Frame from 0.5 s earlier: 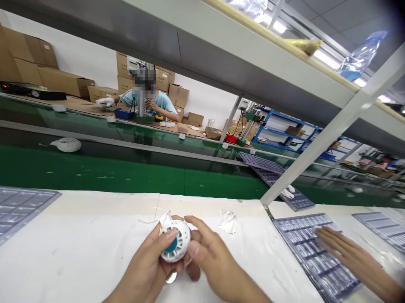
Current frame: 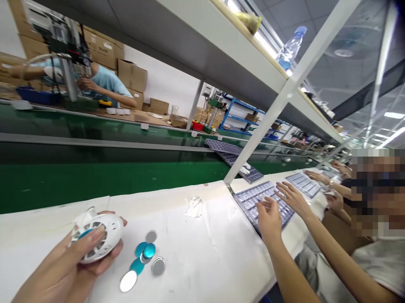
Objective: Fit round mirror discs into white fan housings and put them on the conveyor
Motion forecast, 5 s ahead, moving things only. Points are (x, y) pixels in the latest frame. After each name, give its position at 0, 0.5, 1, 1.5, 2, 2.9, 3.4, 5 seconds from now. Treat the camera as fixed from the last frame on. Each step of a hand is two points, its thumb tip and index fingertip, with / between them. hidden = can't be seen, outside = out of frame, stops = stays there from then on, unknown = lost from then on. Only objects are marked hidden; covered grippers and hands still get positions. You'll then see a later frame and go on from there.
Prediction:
white fan housing: hidden (251, 196) (117, 231) (127, 237) (136, 244) (137, 247) (139, 261) (104, 157)
round blue mirror disc: (111, 211) (111, 177) (111, 152) hidden hidden hidden hidden hidden
round blue mirror disc: (151, 237) (151, 237) (151, 239) (161, 224) (140, 253) (138, 254) (134, 273) hidden
right hand: (257, 199)/(263, 197) (240, 196)/(253, 187) (160, 231)/(146, 237) (163, 221)/(158, 231) (147, 252)/(133, 256) (140, 250)/(144, 224) (130, 285)/(133, 233) (240, 198)/(236, 199)

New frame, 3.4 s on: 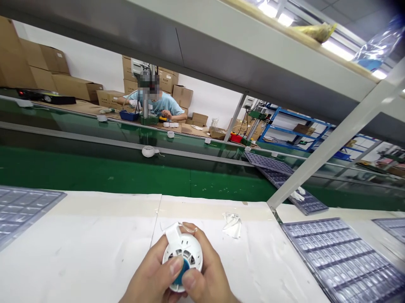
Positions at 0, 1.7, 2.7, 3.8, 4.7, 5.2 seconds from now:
white fan housing: (183, 259) (57, 148) stops
white fan housing: hidden (333, 233) (172, 226) (184, 242) (187, 252) (178, 240)
round blue mirror disc: hidden hidden (200, 253) (191, 246) (187, 265) (178, 237)
right hand: (182, 280)/(180, 231) (294, 228)/(287, 228) (193, 232)/(189, 218) (194, 245)/(189, 245) (191, 262)/(180, 231) (204, 231)/(193, 217)

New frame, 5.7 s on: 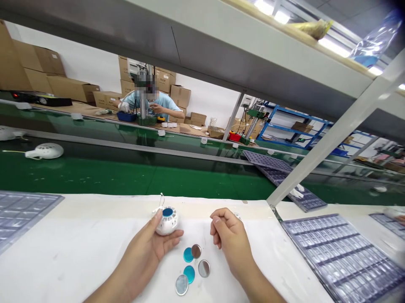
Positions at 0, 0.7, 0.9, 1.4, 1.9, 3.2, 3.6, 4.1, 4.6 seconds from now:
white fan housing: (166, 221) (182, 174) stops
white fan housing: hidden hidden hidden hidden hidden (349, 237) (186, 232) (166, 228) (171, 233)
round blue mirror disc: (167, 212) (183, 174) hidden hidden hidden hidden hidden hidden hidden
round blue mirror disc: hidden hidden hidden hidden hidden (196, 243) (195, 245) (193, 246) (203, 233)
round blue mirror disc: (182, 284) (182, 284) (179, 280) (171, 266) hidden (185, 247) (184, 250) (183, 254) (183, 254)
round blue mirror disc: (189, 274) (189, 274) (189, 274) (189, 274) (189, 265) hidden hidden hidden hidden
left hand: (168, 214)/(173, 216) (191, 293)/(201, 256) (185, 273)/(193, 253) (171, 267)/(171, 270) (181, 272)/(186, 278) (190, 251)/(190, 249) (173, 225)/(189, 224) (161, 214)/(172, 226) (168, 218)/(175, 232)
right hand: (213, 217)/(211, 221) (210, 234)/(203, 238) (202, 255)/(197, 251) (211, 271)/(210, 266) (209, 275)/(206, 267) (332, 229)/(356, 228) (185, 251)/(203, 202) (197, 254)/(189, 252) (202, 231)/(200, 230)

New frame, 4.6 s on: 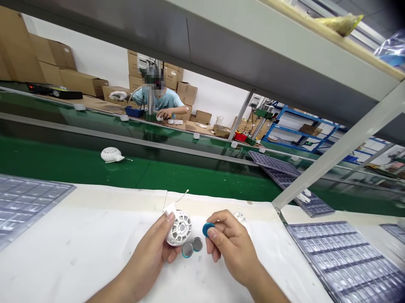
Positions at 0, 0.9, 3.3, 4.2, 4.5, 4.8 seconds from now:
white fan housing: (178, 227) (183, 238) (156, 150) stops
white fan housing: hidden hidden (321, 226) (176, 227) (184, 233) (186, 238)
round blue mirror disc: (209, 230) (191, 245) (178, 174) (178, 174) hidden hidden
round blue mirror disc: (197, 244) (197, 244) (197, 244) (203, 232) (205, 235) (195, 244)
left hand: (175, 212)/(182, 227) (186, 224)/(187, 238) (177, 211)/(183, 211) (173, 212)/(181, 224) (182, 220)/(191, 220) (186, 227)/(189, 219)
right hand: (209, 227)/(206, 226) (196, 245)/(192, 246) (307, 217)/(327, 214) (206, 231)/(201, 240) (207, 235)/(204, 231) (199, 243)/(192, 239)

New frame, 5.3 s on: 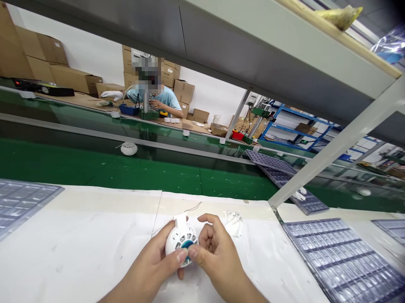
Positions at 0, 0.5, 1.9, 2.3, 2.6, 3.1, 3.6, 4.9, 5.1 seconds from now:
white fan housing: (182, 243) (184, 261) (60, 170) stops
white fan housing: hidden hidden (336, 233) (337, 226) (191, 232) (167, 222) (179, 236) (181, 259) (167, 230)
round blue mirror disc: (188, 250) (184, 270) hidden hidden hidden hidden hidden hidden hidden
round blue mirror disc: (194, 244) (194, 244) (194, 244) (194, 244) (194, 243) (195, 243) (192, 245) (179, 271) (164, 224)
left hand: (189, 244)/(193, 227) (190, 252)/(194, 238) unknown
right hand: (188, 249)/(194, 224) (186, 269)/(183, 229) (298, 218)/(299, 211) (318, 218)/(333, 216) (195, 246)/(212, 199) (195, 245)/(190, 249) (195, 246)/(190, 242) (181, 285)/(181, 227) (210, 220)/(199, 219)

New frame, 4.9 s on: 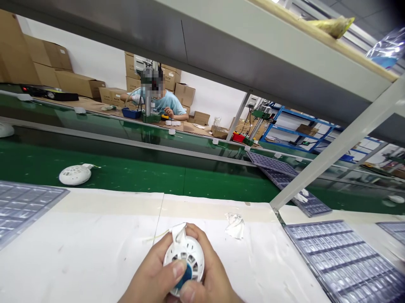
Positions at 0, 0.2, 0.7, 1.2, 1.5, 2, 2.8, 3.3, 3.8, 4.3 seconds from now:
white fan housing: (184, 261) (170, 232) (162, 229) (166, 231) (171, 215) (188, 182) stops
round blue mirror disc: (182, 273) (167, 226) (163, 229) (167, 232) (176, 204) hidden hidden hidden hidden hidden
round blue mirror disc: (184, 254) (184, 254) (184, 254) (184, 254) (184, 254) (184, 254) (176, 248) (178, 257) (178, 243) (185, 254)
round blue mirror disc: (195, 254) (195, 254) (195, 254) (195, 254) (195, 254) (195, 254) (198, 257) (194, 256) (190, 255) (187, 254)
left hand: (183, 248)/(188, 236) (174, 221)/(177, 229) (175, 219)/(171, 223) (174, 216)/(174, 221) (167, 210)/(174, 211) (178, 227)/(180, 226) (179, 252)/(180, 251) (180, 257)/(179, 269) (180, 234)/(170, 255) (188, 246)/(177, 270)
right hand: (185, 285)/(184, 229) (212, 222)/(201, 221) (212, 220)/(206, 231) (212, 222)/(206, 231) (211, 224)/(205, 233) (209, 231)/(206, 232) (199, 266)/(198, 258) (199, 265)/(199, 257) (191, 272)/(188, 262) (190, 267)/(186, 261)

